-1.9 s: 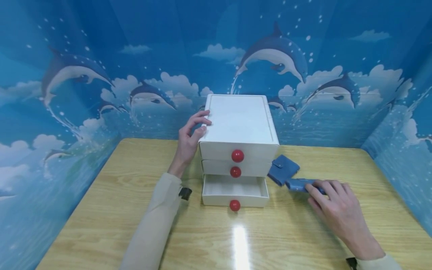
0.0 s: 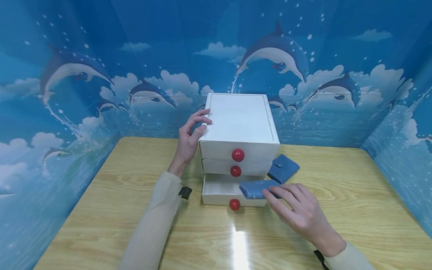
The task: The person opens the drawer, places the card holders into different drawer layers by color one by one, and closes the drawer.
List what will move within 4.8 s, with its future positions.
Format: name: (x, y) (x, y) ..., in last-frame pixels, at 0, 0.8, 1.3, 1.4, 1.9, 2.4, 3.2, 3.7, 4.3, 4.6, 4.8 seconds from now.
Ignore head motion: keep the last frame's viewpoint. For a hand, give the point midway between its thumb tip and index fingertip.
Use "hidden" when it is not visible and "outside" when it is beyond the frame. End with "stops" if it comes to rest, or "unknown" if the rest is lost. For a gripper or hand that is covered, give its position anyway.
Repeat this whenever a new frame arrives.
blue card holder: (260, 189) (249, 186) (243, 184) (243, 184) (241, 184) (241, 185) (243, 186) (239, 191) stops
right hand: (266, 197) (254, 190) (247, 188) (246, 187) (244, 188) (246, 190) (248, 189) (245, 201) (243, 201) (249, 195) (259, 190)

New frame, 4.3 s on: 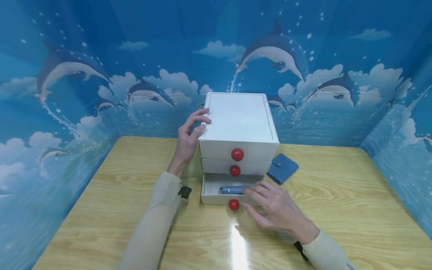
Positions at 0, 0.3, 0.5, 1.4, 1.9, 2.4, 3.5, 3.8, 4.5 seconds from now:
blue card holder: (283, 168) (283, 168) (283, 168) (283, 168) (283, 168) (280, 168) (284, 169) (287, 170) (293, 171)
right hand: (242, 201) (249, 195) (259, 190) (281, 177) (280, 177) (279, 177) (290, 174) (292, 173) (299, 174)

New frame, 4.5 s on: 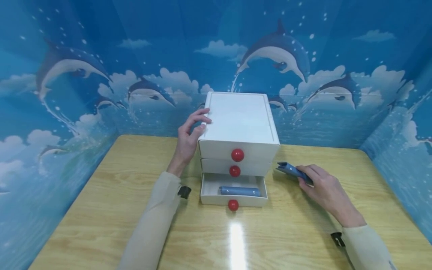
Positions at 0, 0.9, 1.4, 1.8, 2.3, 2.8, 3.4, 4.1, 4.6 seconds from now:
blue card holder: (294, 173) (296, 174) (298, 176) (294, 179) (289, 183) (281, 186) (266, 189) (246, 190) (243, 190)
right hand: (299, 176) (302, 177) (304, 179) (304, 185) (299, 189) (293, 192) (276, 195) (254, 196) (252, 197)

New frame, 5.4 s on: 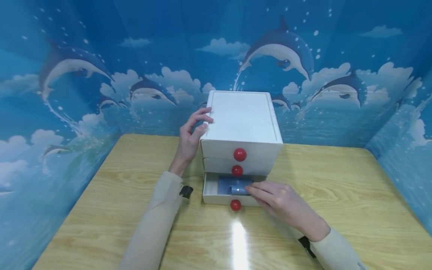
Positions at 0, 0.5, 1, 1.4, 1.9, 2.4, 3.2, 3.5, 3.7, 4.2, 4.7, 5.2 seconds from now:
right hand: (250, 197) (248, 194) (244, 190) (243, 193) (243, 198) (241, 207) (236, 214) (234, 212) (234, 211) (234, 209) (235, 207) (236, 203)

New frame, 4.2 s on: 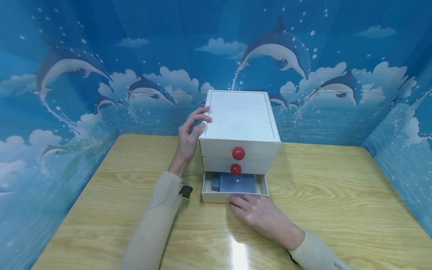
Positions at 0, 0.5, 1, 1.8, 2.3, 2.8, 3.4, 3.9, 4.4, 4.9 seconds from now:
white drawer with red knob: (235, 197) (235, 196) (235, 192) (235, 191) (235, 190) (235, 188) (235, 185) (235, 184) (235, 182) (234, 179)
right hand: (233, 208) (233, 206) (234, 202) (235, 199) (237, 202) (236, 200) (235, 196) (234, 194) stops

